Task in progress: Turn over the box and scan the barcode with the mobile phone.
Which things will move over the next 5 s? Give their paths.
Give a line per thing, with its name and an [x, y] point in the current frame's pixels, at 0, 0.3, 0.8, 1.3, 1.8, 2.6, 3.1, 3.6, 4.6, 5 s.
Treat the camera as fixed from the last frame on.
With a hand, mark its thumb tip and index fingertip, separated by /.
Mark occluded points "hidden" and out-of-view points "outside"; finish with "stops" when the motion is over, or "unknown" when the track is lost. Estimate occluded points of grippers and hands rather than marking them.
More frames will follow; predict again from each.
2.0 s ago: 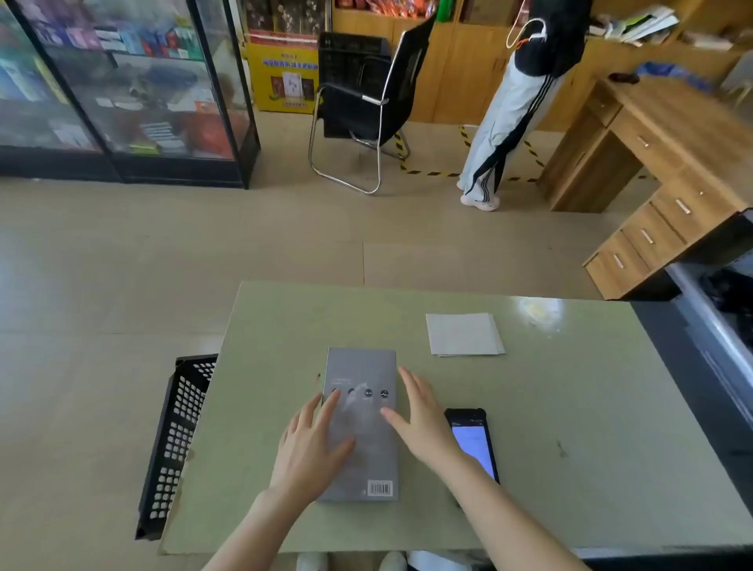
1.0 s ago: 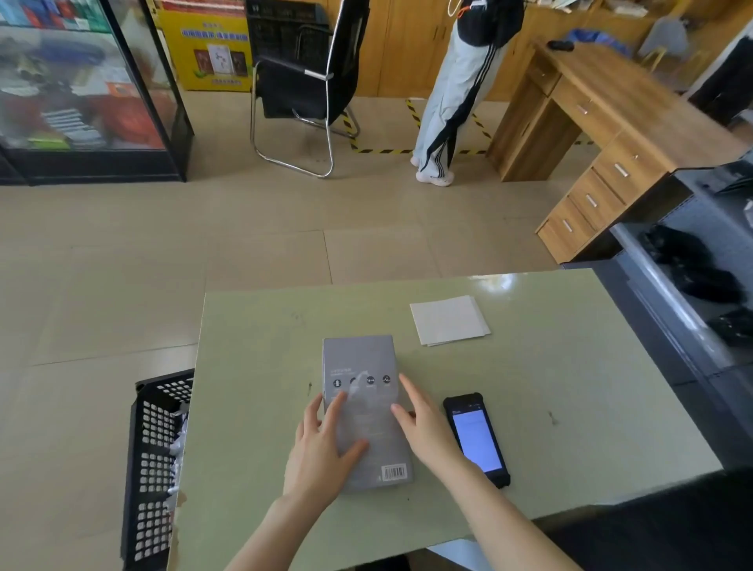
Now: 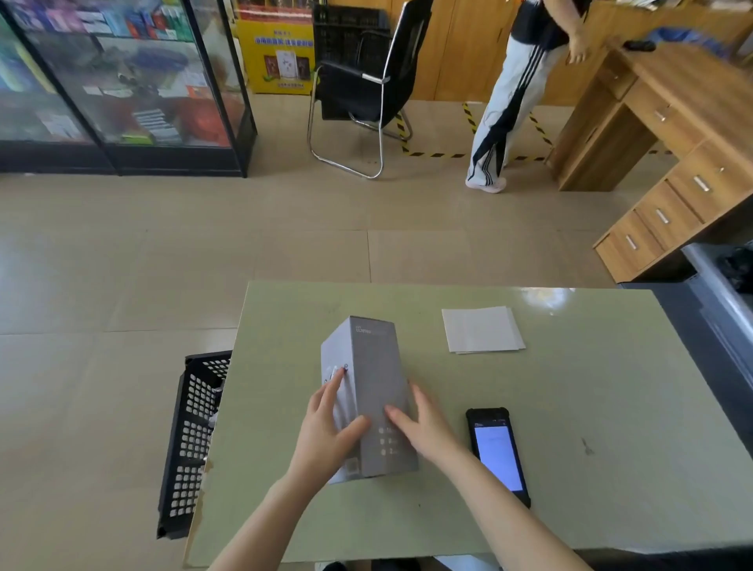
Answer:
gray cardboard box: [368, 398] [359, 400] [357, 404] [342, 406] [334, 396] [344, 385] [345, 386] [376, 369] [387, 396] [388, 423]
black mobile phone: [498, 457] [498, 457] [498, 457] [498, 457] [496, 458] [494, 457] [485, 439] [470, 454] [506, 464] [505, 462]
left hand: [365, 417]/[341, 365] [368, 404]/[343, 363] [366, 425]/[323, 374] [358, 437]/[315, 388] [354, 450]/[314, 372] [286, 380]/[341, 338] [346, 393]/[307, 327] [386, 379]/[360, 309] [384, 403]/[372, 324] [383, 425]/[380, 351]
right hand: [386, 404]/[401, 378] [389, 403]/[379, 385] [378, 431]/[394, 387] [385, 468]/[378, 430] [473, 458]/[509, 427] [474, 476]/[516, 456] [478, 468]/[498, 417] [471, 493]/[480, 420] [494, 485]/[525, 456] [486, 480]/[524, 457]

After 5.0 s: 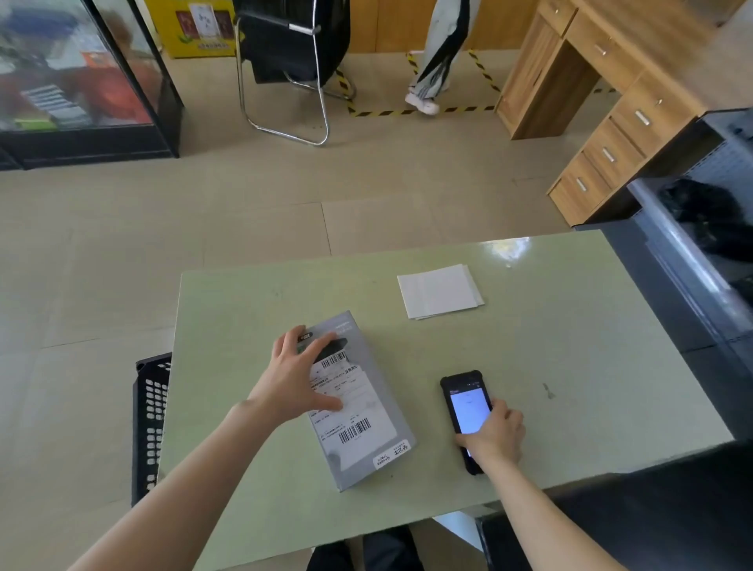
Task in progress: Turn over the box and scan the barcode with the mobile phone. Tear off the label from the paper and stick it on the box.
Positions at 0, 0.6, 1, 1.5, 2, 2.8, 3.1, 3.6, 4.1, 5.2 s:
white label with red stamp: [439, 291] [439, 291] [439, 291] [439, 291] [438, 288] [408, 279] [379, 286] stops
left hand: [342, 406]/[332, 330] [346, 435]/[319, 368] [326, 372]/[310, 332] [429, 305]/[429, 285] [434, 305]/[427, 290] [407, 275]/[394, 243] [354, 282]/[357, 250] [343, 292]/[350, 271] [342, 294]/[342, 274] [350, 293]/[357, 261]
right hand: [456, 440]/[491, 410] [379, 411]/[387, 376] [429, 377]/[432, 361] [473, 306]/[481, 296] [465, 302]/[474, 297] [437, 303]/[419, 277] [429, 300]/[426, 277] [424, 307]/[419, 282] [424, 305]/[419, 280] [420, 303]/[410, 272]

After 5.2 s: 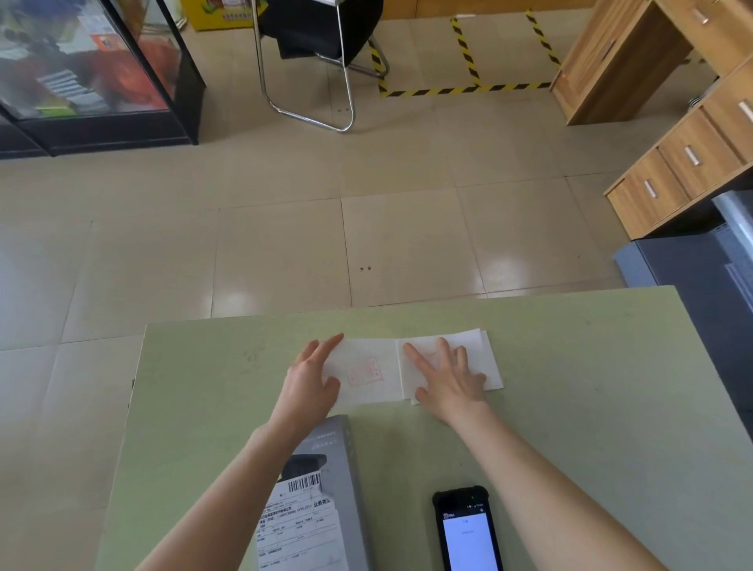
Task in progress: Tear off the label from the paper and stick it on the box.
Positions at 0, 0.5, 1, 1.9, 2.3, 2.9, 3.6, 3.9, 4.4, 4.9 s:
white label with red stamp: [362, 372] [364, 371] [360, 376] [364, 375] [352, 381] [329, 348] [260, 453] [244, 534] outside outside
left hand: [327, 378]/[340, 334] [338, 357]/[357, 335] [326, 360]/[366, 338] [328, 371]/[366, 335] [315, 374]/[350, 346] [304, 355]/[307, 316] [239, 467]/[218, 424] [201, 548]/[169, 512] outside [132, 567]/[97, 543]
right hand: [419, 384]/[410, 341] [412, 381]/[410, 342] [412, 382]/[410, 341] [412, 384]/[409, 337] [409, 381]/[408, 333] [413, 383]/[416, 337] [282, 478]/[313, 409] [287, 547]/[304, 486] outside outside

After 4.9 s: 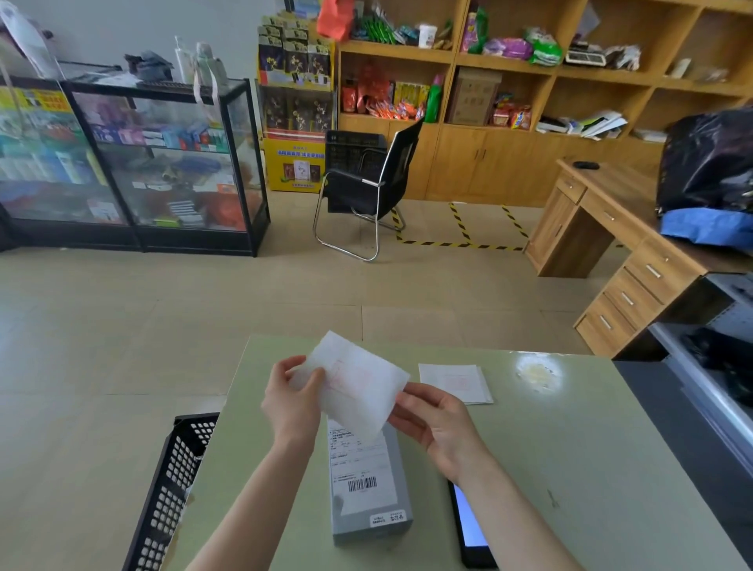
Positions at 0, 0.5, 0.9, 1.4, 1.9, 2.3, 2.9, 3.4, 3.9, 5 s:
white label with red stamp: [352, 384] [388, 397] [386, 408] [386, 404] [388, 406] [389, 405] [393, 404] [405, 391] [390, 398] [358, 413]
translucent white backing paper: hidden hidden hidden hidden hidden hidden hidden hidden [405, 400] [443, 449]
left hand: [319, 369]/[306, 356] [393, 394]/[398, 386] [388, 398]/[397, 388] [388, 399]/[398, 388] [388, 404]/[400, 393] [387, 404]/[399, 393] [393, 405]/[403, 397] [389, 397]/[392, 394] [379, 401]/[386, 380] [315, 397]/[326, 383]
right hand: [396, 402]/[394, 393] [394, 392]/[391, 389] [394, 393]/[388, 394] [394, 390]/[384, 394] [394, 393]/[384, 398] [395, 392]/[385, 396] [397, 391]/[391, 401] [388, 397]/[391, 404] [396, 395]/[395, 402] [488, 456]/[478, 455]

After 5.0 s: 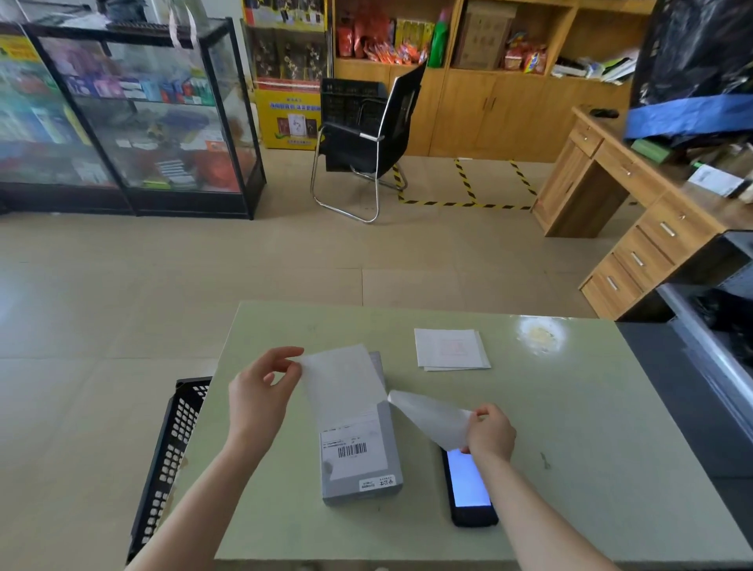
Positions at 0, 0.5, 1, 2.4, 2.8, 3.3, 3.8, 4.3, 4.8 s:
gray cardboard box: [358, 431] [358, 431] [354, 427] [325, 413] [336, 424] stops
white label with red stamp: [342, 384] [305, 380] [294, 383] [267, 377] [287, 369] [333, 373] [337, 401] [333, 409] [336, 411]
translucent white backing paper: [433, 418] [419, 419] [357, 394] [357, 394] [357, 394] hidden hidden hidden hidden
left hand: [296, 368]/[307, 353] [285, 366]/[294, 349] [269, 368]/[276, 353] [249, 362]/[251, 348] [276, 357]/[280, 340] [334, 405]/[321, 367] [308, 406]/[301, 383] [306, 416]/[303, 392] [308, 419]/[310, 392]
right hand: [480, 422]/[470, 421] [459, 448]/[464, 425] [310, 467]/[353, 406] [325, 441]/[353, 397] [373, 421]/[370, 412] [347, 389]/[339, 377] [347, 412]/[346, 404] [340, 414]/[353, 416] [335, 410]/[363, 406]

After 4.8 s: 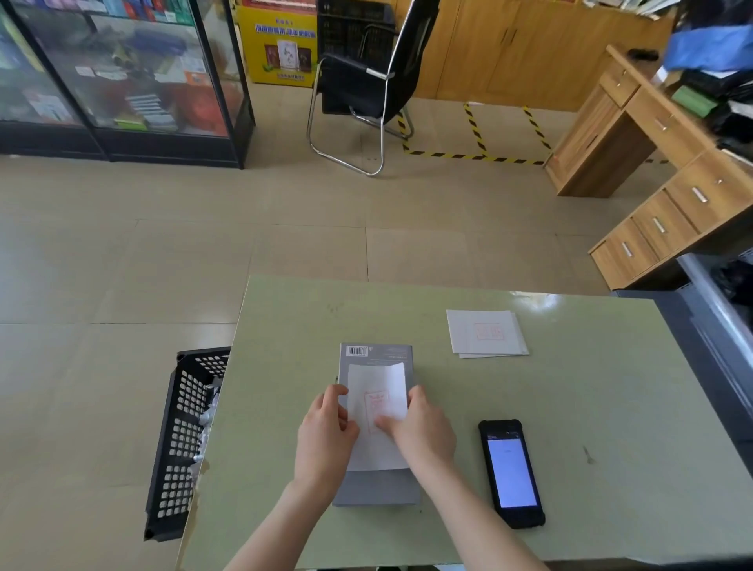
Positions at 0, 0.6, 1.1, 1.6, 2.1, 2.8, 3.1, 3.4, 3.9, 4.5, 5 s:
translucent white backing paper: hidden hidden hidden [433, 387] [409, 398] [243, 460] [97, 482] [42, 453] [43, 449] [125, 444] hidden
left hand: [348, 425]/[348, 394] [377, 411]/[368, 373] [363, 416]/[359, 379] [358, 425]/[352, 390] [388, 388]/[387, 377] [245, 429]/[238, 411] [133, 449]/[125, 446] [60, 439]/[86, 444] [68, 441]/[68, 447] [57, 473]/[44, 451] [87, 465]/[83, 442]
right hand: [377, 414]/[408, 408] [381, 406]/[388, 367] [438, 395]/[443, 379] [432, 384]/[433, 387] [407, 389]/[395, 359] [274, 418]/[248, 433] [136, 472]/[133, 445] [87, 445]/[112, 424] [94, 448]/[81, 440] [149, 435]/[166, 405] [187, 427]/[190, 417]

